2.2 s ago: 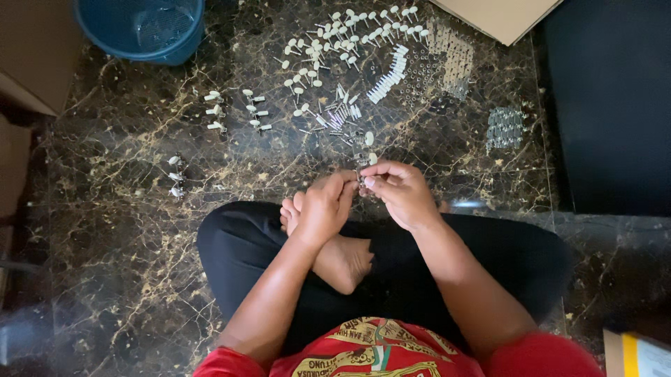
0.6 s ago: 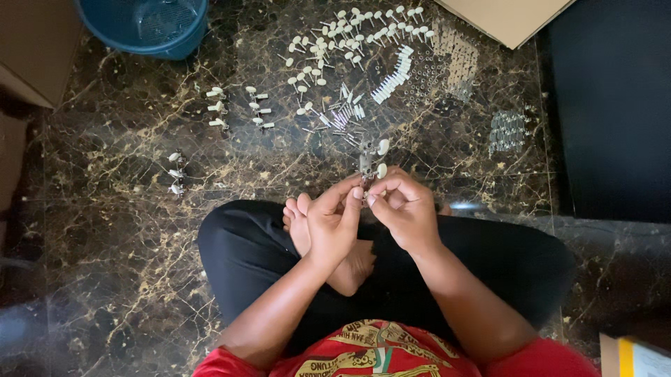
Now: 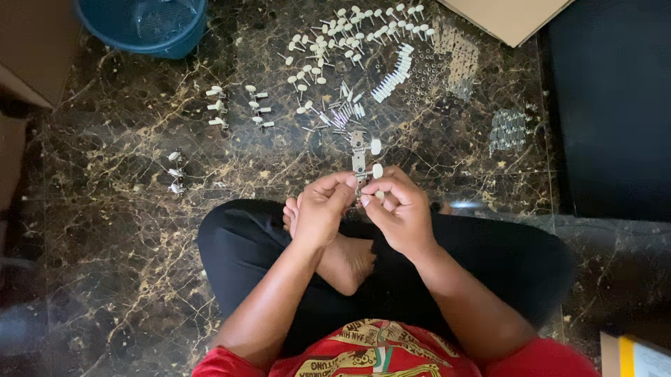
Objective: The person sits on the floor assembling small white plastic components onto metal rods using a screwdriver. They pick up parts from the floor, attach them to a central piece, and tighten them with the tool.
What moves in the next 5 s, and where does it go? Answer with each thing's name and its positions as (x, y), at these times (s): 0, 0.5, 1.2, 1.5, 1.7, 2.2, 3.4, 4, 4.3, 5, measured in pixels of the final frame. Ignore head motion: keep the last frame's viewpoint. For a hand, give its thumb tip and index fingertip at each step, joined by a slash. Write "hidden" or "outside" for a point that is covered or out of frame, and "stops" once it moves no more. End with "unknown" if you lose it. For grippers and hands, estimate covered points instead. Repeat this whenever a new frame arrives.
metal guitar tuner plate with three white knobs: (363, 168) (371, 171) (377, 176) (381, 175) (378, 172) (387, 178) (397, 175) (405, 184) (404, 185) (396, 172)
left hand: (353, 180)/(358, 178) (360, 186)/(363, 171) (377, 193)/(382, 183) (381, 191)/(384, 179) (381, 190)/(385, 177) (385, 197)/(389, 184) (390, 209)/(392, 178) (387, 206)/(393, 189) (381, 205)/(390, 189) (377, 201)/(386, 183)
right hand: (366, 198)/(367, 192) (368, 195)/(370, 186) (372, 205)/(373, 172) (399, 185)/(376, 176) (397, 186)/(382, 176) (392, 199)/(396, 187) (391, 196)/(392, 190) (388, 204)/(396, 196) (390, 203)/(394, 198) (418, 187)/(405, 174)

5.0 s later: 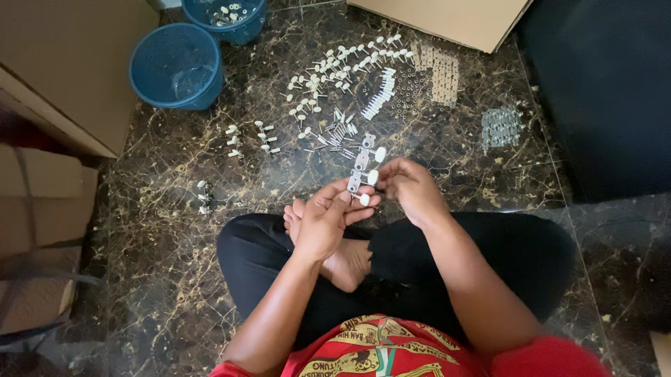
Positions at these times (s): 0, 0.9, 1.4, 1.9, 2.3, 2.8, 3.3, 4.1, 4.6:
right hand: (394, 184)/(380, 173) (375, 172)/(374, 169) (366, 182)/(368, 179) (361, 186)/(364, 181) (366, 182)/(366, 185) (357, 192)/(355, 188) (360, 188)/(360, 185) (363, 182)/(361, 182) (437, 134)/(433, 129)

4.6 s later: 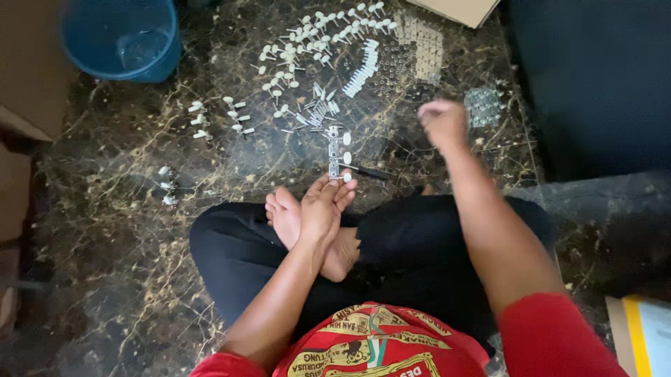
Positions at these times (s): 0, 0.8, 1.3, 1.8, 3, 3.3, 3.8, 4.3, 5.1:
right hand: (425, 115)/(421, 109) (387, 136)/(390, 138) (357, 156)/(356, 152) (340, 173)/(333, 175) (341, 171)/(338, 172) stops

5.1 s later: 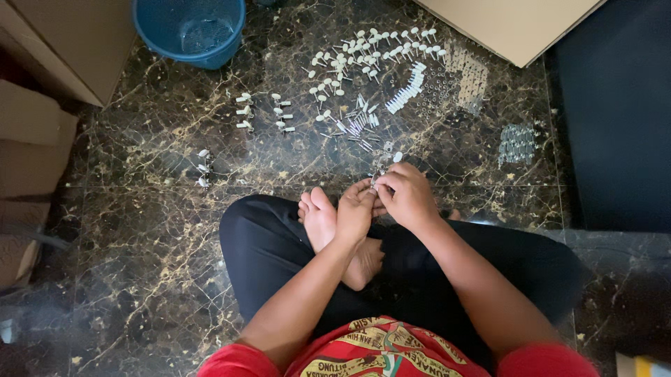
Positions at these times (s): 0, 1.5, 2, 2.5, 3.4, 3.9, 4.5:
black-handled screwdriver: hidden hidden (426, 172) (407, 208) stops
right hand: (380, 185)/(381, 184) (398, 185)/(401, 175) (423, 181)/(429, 176) (411, 217)/(408, 205) stops

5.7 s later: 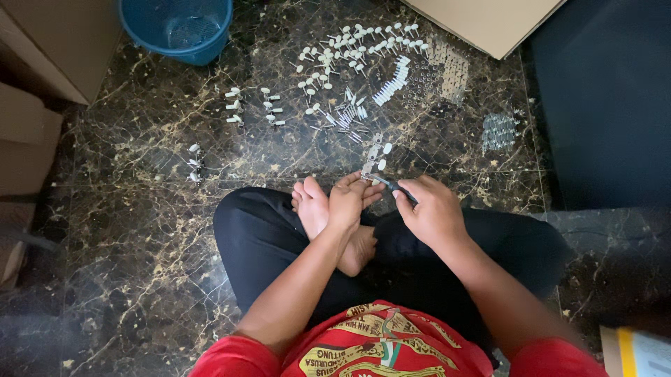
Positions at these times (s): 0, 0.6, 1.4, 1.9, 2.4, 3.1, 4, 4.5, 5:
black-handled screwdriver: (396, 187) (396, 187) (400, 182) (378, 167) (376, 166) hidden hidden hidden hidden
right hand: (396, 193)/(397, 183) (397, 193)/(397, 184) (396, 186)/(399, 177) (378, 175)/(378, 163) (371, 171)/(393, 167) (370, 169)/(383, 164) (365, 173)/(384, 167) (371, 175)/(375, 166) (365, 172)/(384, 155)

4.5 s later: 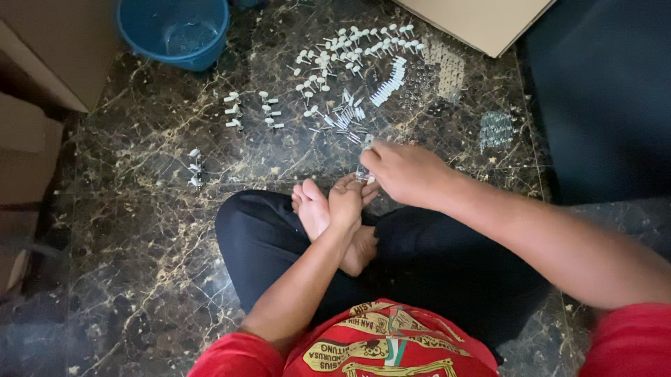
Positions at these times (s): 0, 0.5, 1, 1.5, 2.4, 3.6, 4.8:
metal guitar tuner plate with three white knobs: (365, 160) (364, 160) (364, 158) (366, 158) (366, 159) (368, 163) (368, 183)
black-handled screwdriver: hidden hidden hidden hidden hidden (372, 177) (382, 142)
left hand: (359, 181)/(358, 174) (360, 182)/(357, 177) (360, 180)/(360, 175) (361, 181)/(360, 176) (364, 185)/(366, 172) (363, 187)/(368, 172) (356, 197)/(363, 185)
right hand: (370, 172)/(374, 163) (364, 169)/(382, 152) (373, 173)/(380, 159) (369, 169)/(385, 166) (377, 177)/(361, 167) (380, 178)/(379, 178) (387, 159)/(383, 152)

